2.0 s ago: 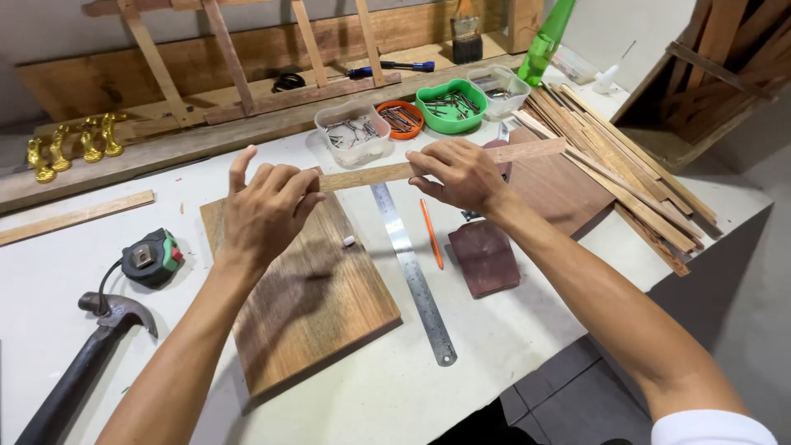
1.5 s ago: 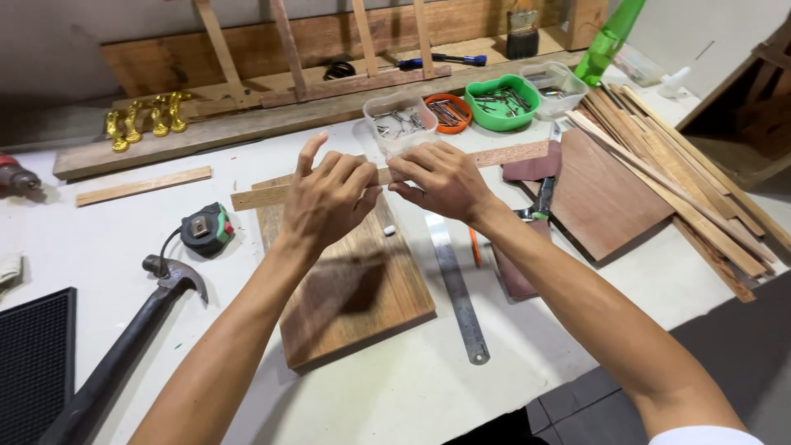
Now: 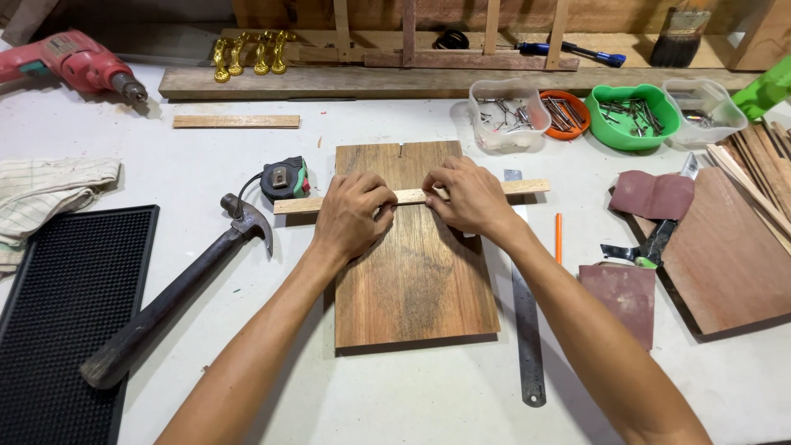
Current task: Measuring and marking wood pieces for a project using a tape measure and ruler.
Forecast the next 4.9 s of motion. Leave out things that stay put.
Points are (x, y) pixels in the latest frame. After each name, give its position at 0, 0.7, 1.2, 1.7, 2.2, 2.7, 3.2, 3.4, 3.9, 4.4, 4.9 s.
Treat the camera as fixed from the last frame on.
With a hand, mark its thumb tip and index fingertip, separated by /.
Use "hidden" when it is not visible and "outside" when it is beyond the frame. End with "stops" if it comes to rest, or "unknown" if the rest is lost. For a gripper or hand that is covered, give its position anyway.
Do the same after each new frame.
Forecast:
black and green tape measure: (284, 179) (284, 179) (293, 176) (305, 173) (285, 148) (288, 140) (452, 159) (474, 180) (374, 202) (389, 183) (412, 179)
left hand: (391, 206)/(389, 203) (389, 230)/(380, 212) (307, 197)/(290, 154) (315, 187)/(290, 167) (295, 165)/(272, 116) (294, 167)/(266, 92) (503, 200)/(494, 141) (511, 217)/(516, 176) (407, 221)/(414, 196) (413, 186)/(412, 185) (450, 170)/(434, 186)
right hand: (427, 202)/(431, 194) (423, 224)/(421, 196) (351, 197)/(338, 153) (319, 169)/(309, 150) (297, 142)/(296, 123) (309, 147)/(284, 115) (494, 172)/(498, 152) (512, 198)/(517, 187) (507, 207)/(511, 204) (540, 170)/(541, 165) (549, 171)/(551, 158)

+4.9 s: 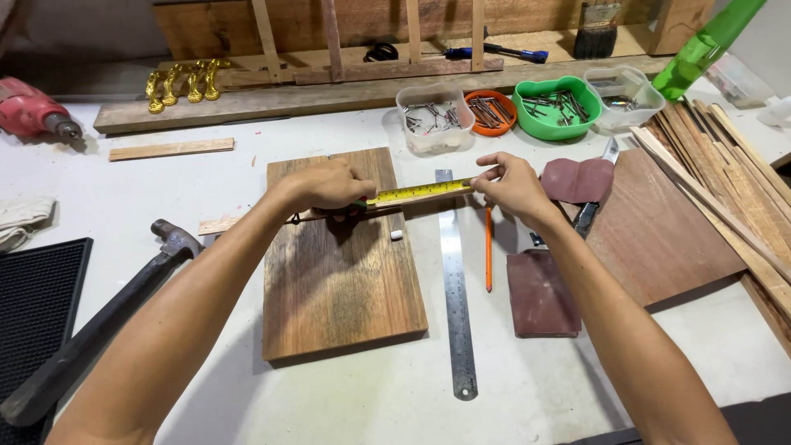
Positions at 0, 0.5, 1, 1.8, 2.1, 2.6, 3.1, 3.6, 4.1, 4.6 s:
black and green tape measure: (346, 201) (331, 195) (326, 201) (318, 201) (318, 200) (312, 192) (313, 196) (313, 197) (304, 192) (304, 192)
left hand: (372, 192)/(359, 208) (356, 192)/(346, 199) (351, 194)/(336, 211) (337, 195)/(321, 211) (344, 199)/(319, 212) (336, 184)/(327, 184) (329, 221)/(310, 175) (329, 220)/(312, 178) (411, 222)/(406, 201) (475, 208)/(473, 211)
right hand: (475, 183)/(479, 169) (465, 188)/(463, 186) (431, 182)/(432, 174) (373, 201)/(382, 195) (372, 204)/(382, 197) (372, 199)/(377, 192) (371, 208)/(376, 194) (372, 207)/(373, 191) (453, 197)/(461, 192) (492, 240)/(516, 235)

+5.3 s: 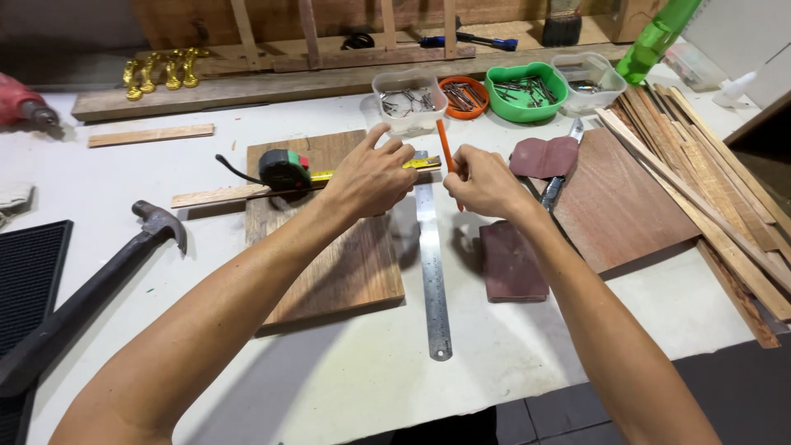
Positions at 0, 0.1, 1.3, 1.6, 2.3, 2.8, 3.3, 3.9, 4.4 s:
long thin wooden strip: (309, 185) (309, 185) (309, 185) (309, 185) (309, 185) (309, 185) (274, 182) (257, 182) (253, 184)
black and green tape measure: (285, 171) (285, 171) hidden hidden hidden hidden (245, 172) (233, 171) (232, 172)
orange pencil: (449, 163) (434, 150) (359, 142) (361, 140) (369, 149) (372, 165) (340, 176) (338, 164) (367, 142)
left hand: (406, 185)/(397, 186) (387, 182)/(376, 183) (304, 179)/(310, 174) (304, 181)/(309, 173) (306, 172)/(308, 174) (299, 173)/(305, 175) (266, 175)/(270, 178) (285, 177)/(285, 182) (288, 177)/(286, 187)
right hand: (451, 180)/(460, 179) (432, 174)/(435, 170) (338, 160)/(338, 155) (339, 158)/(338, 155) (345, 158)/(344, 162) (348, 157)/(347, 149) (315, 182)/(318, 168) (316, 167)/(310, 155) (345, 159)/(343, 158)

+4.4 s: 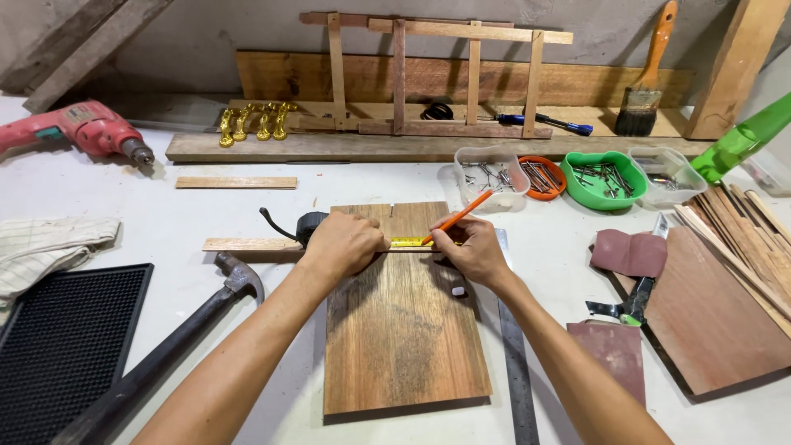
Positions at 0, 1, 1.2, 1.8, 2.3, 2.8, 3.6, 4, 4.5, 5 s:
black and green tape measure: (318, 230) (318, 230) (318, 230) (318, 230) (318, 230) (318, 230) (327, 233) (332, 222) (400, 221) (495, 242)
orange pencil: (457, 216) (459, 217) (468, 216) (467, 215) (451, 227) (453, 225) (436, 221) (395, 270) stops
left hand: (375, 242)/(370, 251) (373, 243)/(367, 250) (371, 243)/(363, 251) (380, 241)/(364, 249) (382, 237)/(364, 245) (380, 236)/(364, 244) (347, 244)/(341, 237) (349, 238)/(345, 224) (431, 240)/(427, 215) (524, 258)/(523, 243)
right hand: (436, 232)/(432, 229) (434, 226)/(432, 228) (442, 227)/(440, 228) (440, 225)/(438, 225) (425, 235)/(424, 237) (425, 238)/(425, 241) (421, 238)/(425, 244) (401, 282)/(423, 279) (497, 199)/(470, 211) (604, 220)/(574, 220)

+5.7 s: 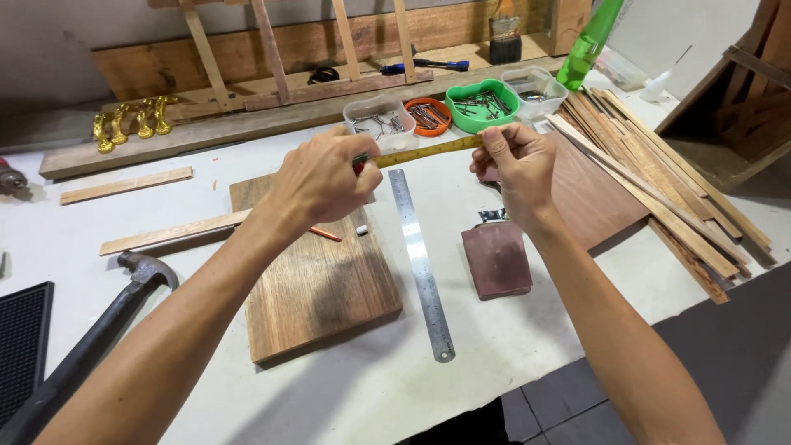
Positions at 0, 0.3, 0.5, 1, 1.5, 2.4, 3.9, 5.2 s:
black and green tape measure: (356, 164) (383, 168) (356, 177) (225, 206) (123, 200) (134, 218) (113, 208) (113, 208)
steel ruler: (418, 260) (418, 260) (418, 260) (418, 260) (418, 260) (418, 260) (418, 260) (399, 257)
left hand: (368, 171)/(370, 163) (400, 174)/(400, 130) (359, 186)/(361, 162) (221, 223)/(206, 189) (124, 217)/(101, 186) (107, 195)/(108, 193) (413, 245)/(388, 239) (403, 251)/(394, 241)
right hand: (492, 131)/(485, 141) (405, 164)/(398, 149) (376, 172)/(367, 165) (236, 190)/(231, 186) (126, 184)/(111, 175) (135, 201)/(133, 198) (414, 220)/(410, 211) (417, 202)/(413, 209)

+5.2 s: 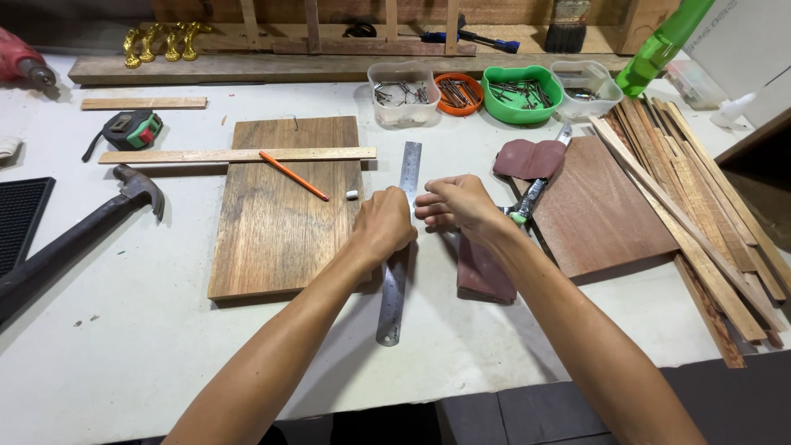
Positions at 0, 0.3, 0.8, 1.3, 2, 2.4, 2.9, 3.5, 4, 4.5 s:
orange pencil: (294, 176) (294, 176) (294, 176) (294, 176) (294, 176) (294, 176) (287, 191) (313, 108) (321, 121) (323, 122)
steel ruler: (399, 239) (395, 236) (391, 246) (393, 246) (407, 238) (352, 228) (246, 258) (274, 254) (285, 242) (290, 233)
left hand: (404, 232)/(396, 221) (400, 226)/(396, 219) (395, 242)/(396, 194) (391, 238)/(395, 189) (414, 226)/(410, 162) (356, 158)/(361, 162) (232, 183)/(232, 149) (255, 186)/(239, 126) (272, 177)/(264, 122) (275, 170)/(269, 125)
right hand: (429, 184)/(425, 191) (429, 183)/(422, 189) (425, 152)/(422, 137) (420, 141)/(418, 146) (428, 134)/(424, 133) (371, 93)/(368, 91) (291, 172)/(299, 170) (313, 149)/(319, 137) (301, 143)/(307, 144) (305, 148)/(308, 149)

